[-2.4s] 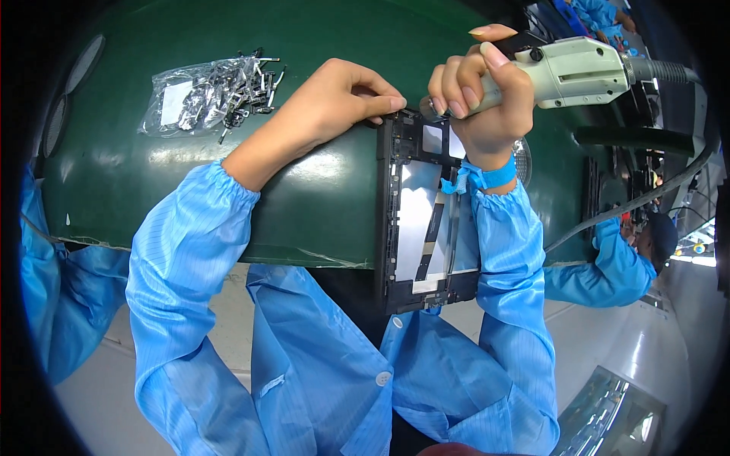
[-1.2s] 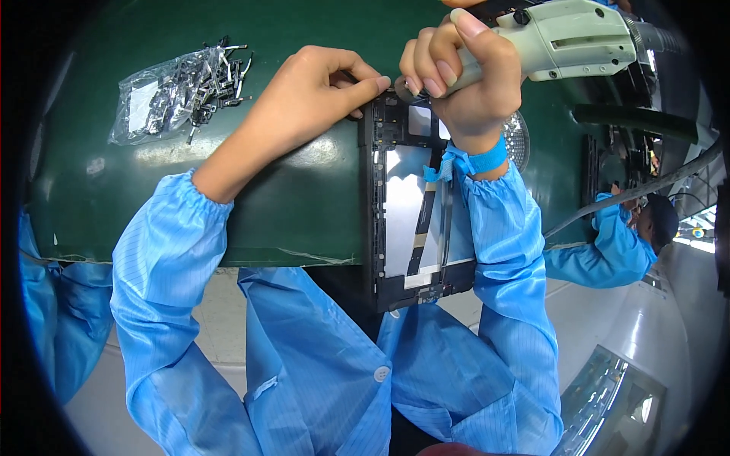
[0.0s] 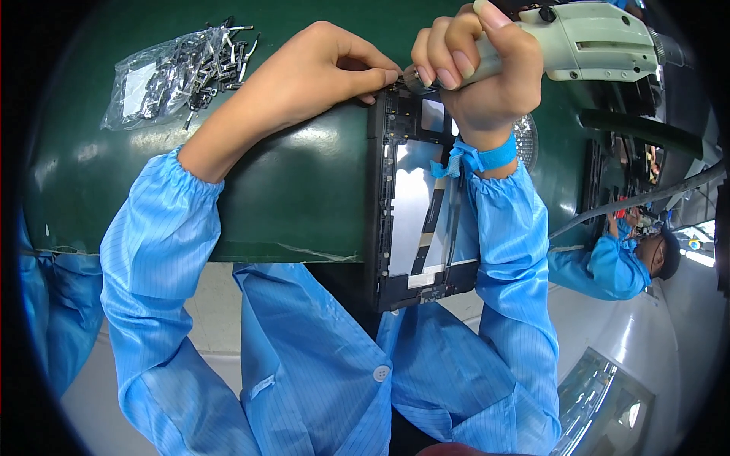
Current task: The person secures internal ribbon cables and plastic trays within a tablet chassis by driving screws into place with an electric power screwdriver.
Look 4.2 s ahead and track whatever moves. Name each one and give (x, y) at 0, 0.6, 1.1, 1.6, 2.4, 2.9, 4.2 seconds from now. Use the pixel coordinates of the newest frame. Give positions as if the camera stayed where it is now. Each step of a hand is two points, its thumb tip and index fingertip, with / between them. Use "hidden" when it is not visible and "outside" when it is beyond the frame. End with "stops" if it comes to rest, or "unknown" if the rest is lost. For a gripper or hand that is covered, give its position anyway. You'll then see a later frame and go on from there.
pale green electric screwdriver: (559, 48) (547, 50) (536, 24) (554, 26) (631, 112) (617, 148) (614, 148)
open black tablet chassis: (424, 199) (422, 204) (419, 201) (424, 201) (409, 36) outside hidden
open black tablet chassis: hidden hidden hidden hidden outside outside (436, 110)
left hand: (392, 79)/(395, 76) (399, 81)/(398, 82) (393, 75)/(386, 81) (388, 74)/(379, 71) (272, 119)/(342, 56) outside (383, 219)/(401, 196)
right hand: (491, 9)/outside (497, 13)/outside outside/(451, 6) outside (607, 82)/(603, 66) (603, 124)/(601, 121) (598, 123)/(595, 111)

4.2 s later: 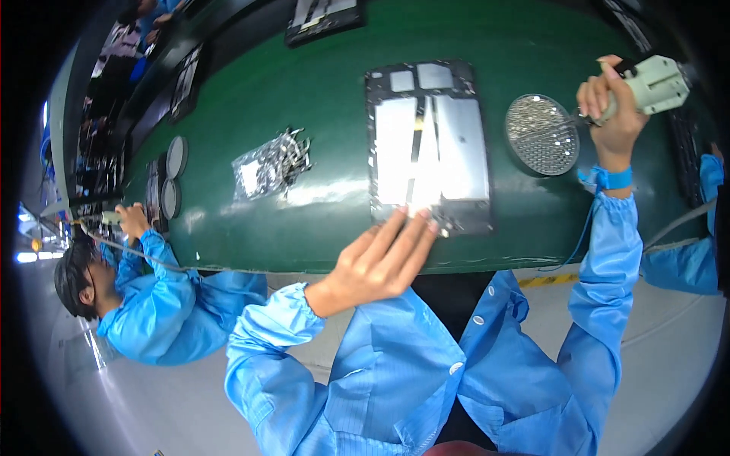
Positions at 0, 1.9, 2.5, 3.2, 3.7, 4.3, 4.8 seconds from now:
pale green electric screwdriver: (644, 91) (600, 85) (600, 89) (619, 96) (627, 107) (575, 70) (419, 56)
open black tablet chassis: (428, 148) (429, 161) (429, 161) (429, 161) (429, 161) (454, 204) (460, 224)
small black ribbon cable: hidden (263, 95) (260, 95) (379, 75) (376, 75) (406, 114) (413, 133)
left hand: (421, 243)/(428, 222) (265, 109)/(264, 100) (263, 102)/(264, 89) (367, 78)/(371, 72) (368, 78)/(368, 71) (395, 118)/(400, 111) (402, 140)/(410, 134)
right hand: (610, 72)/(601, 59) (557, 82)/(542, 73) (553, 82)/(541, 79) (576, 86)/(557, 64) (582, 96)/(558, 69) (508, 65)/(480, 50) (379, 73)/(357, 71)

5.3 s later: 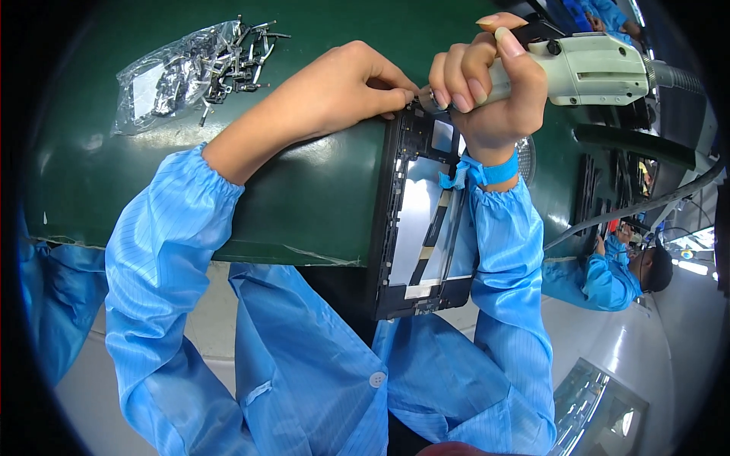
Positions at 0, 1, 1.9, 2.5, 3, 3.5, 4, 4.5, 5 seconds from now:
pale green electric screwdriver: (565, 72) (566, 76) (562, 72) (566, 69) (600, 126) (609, 186) (600, 171) stops
open black tablet chassis: (428, 213) (426, 214) (424, 216) (440, 219) (428, 116) outside outside stops
left hand: (408, 100)/(407, 98) (412, 100)/(412, 97) (417, 99)/(408, 105) (411, 221)/(415, 172) (369, 208)/(388, 145) outside (414, 47)/(429, 40) (418, 68)/(431, 64) (430, 84)/(453, 82)
right hand: (521, 47)/(479, 15) (529, 51)/(483, 19) (512, 35)/(481, 24) (481, 30)/(474, 42) (587, 86)/(581, 77) (595, 162)/(593, 152) (577, 151)/(570, 136) stops

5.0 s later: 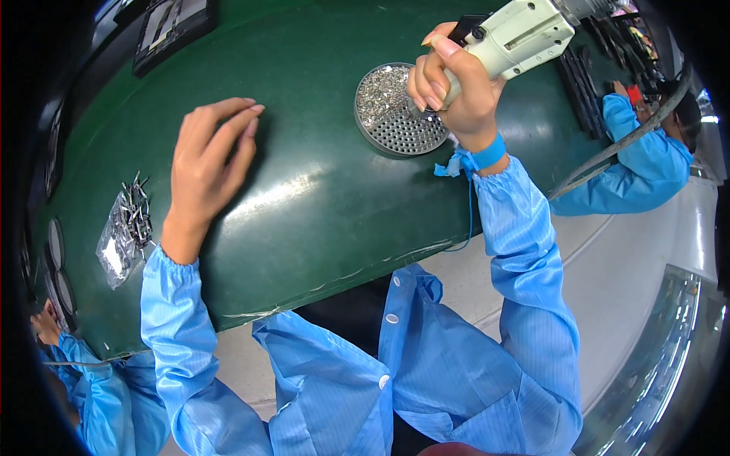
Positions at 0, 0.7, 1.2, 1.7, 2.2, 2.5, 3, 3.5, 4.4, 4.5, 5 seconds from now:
pale green electric screwdriver: (510, 43) (513, 45) (531, 35) outside outside outside outside (522, 1) stops
open black tablet chassis: outside outside outside outside outside outside (169, 46) (227, 209) (277, 187) stops
round perforated screw tray: (400, 109) (402, 107) (399, 106) (356, 101) (368, 96) stops
small black ribbon cable: hidden (154, 284) (154, 284) (154, 284) (154, 284) (154, 284) (154, 284) (154, 284) (157, 283) (131, 269) (203, 95)
left hand: (246, 125)/(257, 107) (393, 171)/(411, 152) (380, 161)/(389, 146) (329, 148)/(309, 117) outside outside (133, 73)/(117, 61) (203, 193)/(169, 156) (156, 289)/(148, 286) (136, 275)/(133, 267) (193, 97)/(200, 90)
right hand: (449, 43)/(429, 38) (440, 44)/(436, 45) (459, 26)/(434, 1) outside outside outside outside outside outside outside outside

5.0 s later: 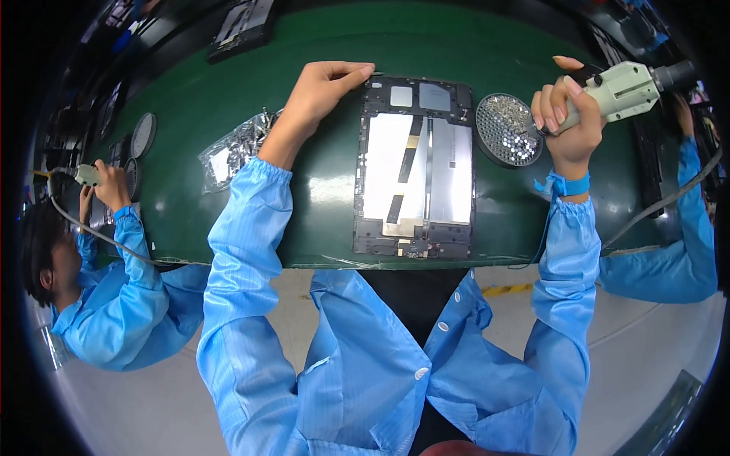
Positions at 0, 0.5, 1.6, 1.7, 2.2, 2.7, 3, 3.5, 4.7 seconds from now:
pale green electric screwdriver: (610, 95) (616, 96) (434, 29) (427, 30) (422, 31) (404, 32) (404, 27) (400, 32) (615, 112)
open black tablet chassis: (415, 166) (415, 166) (436, 201) (436, 202) (433, 202) (428, 203) (427, 200) (428, 205) outside
small black ribbon cable: (376, 74) (383, 75) (377, 118) (376, 119) (375, 118) (371, 121) (370, 117) hidden hidden
left hand: (369, 71)/(370, 69) (372, 77)/(373, 71) (381, 117)/(386, 114) (382, 117)/(385, 114) (381, 116)/(384, 113) (380, 120)/(385, 114) (380, 117)/(384, 111) (363, 114)/(361, 101) (376, 26)/(371, 5)
right hand: (574, 83)/(554, 56) (580, 86)/(556, 55) (389, 39)/(363, 41) (387, 41)/(359, 43) (393, 42)/(361, 45) (369, 45)/(354, 52) (366, 36)/(372, 58) (356, 43)/(359, 55) (575, 96)/(564, 86)

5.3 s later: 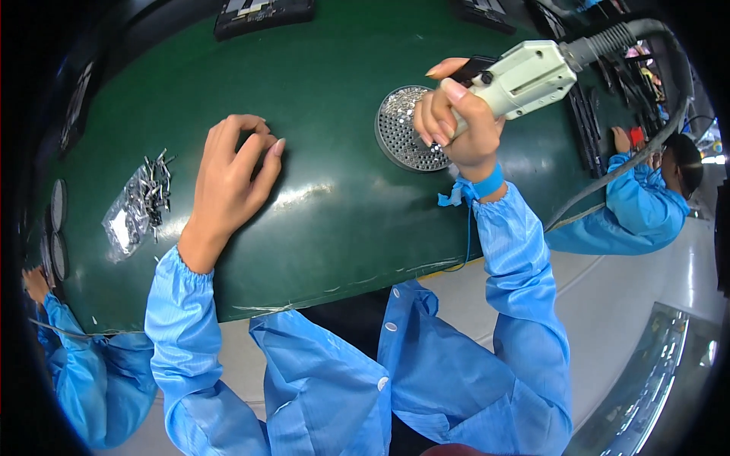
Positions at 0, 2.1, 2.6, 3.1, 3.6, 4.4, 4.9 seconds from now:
pale green electric screwdriver: (517, 84) (497, 44) (499, 53) (497, 55) (492, 51) (486, 50) (450, 52)
open black tablet chassis: (488, 11) (488, 11) (488, 11) (488, 11) (488, 11) (488, 11) outside
left hand: (273, 147)/(269, 143) (275, 170)/(272, 174) (281, 165)/(278, 170) (298, 156)/(269, 178) (299, 152)/(271, 174) (345, 38)/(331, 24) outside
right hand: (450, 84)/(433, 73) (439, 41)/(427, 28) (449, 49)/(439, 37) (446, 54)/(437, 41) (442, 52)/(435, 40) (436, 52)/(429, 45) (412, 58)/(411, 45)

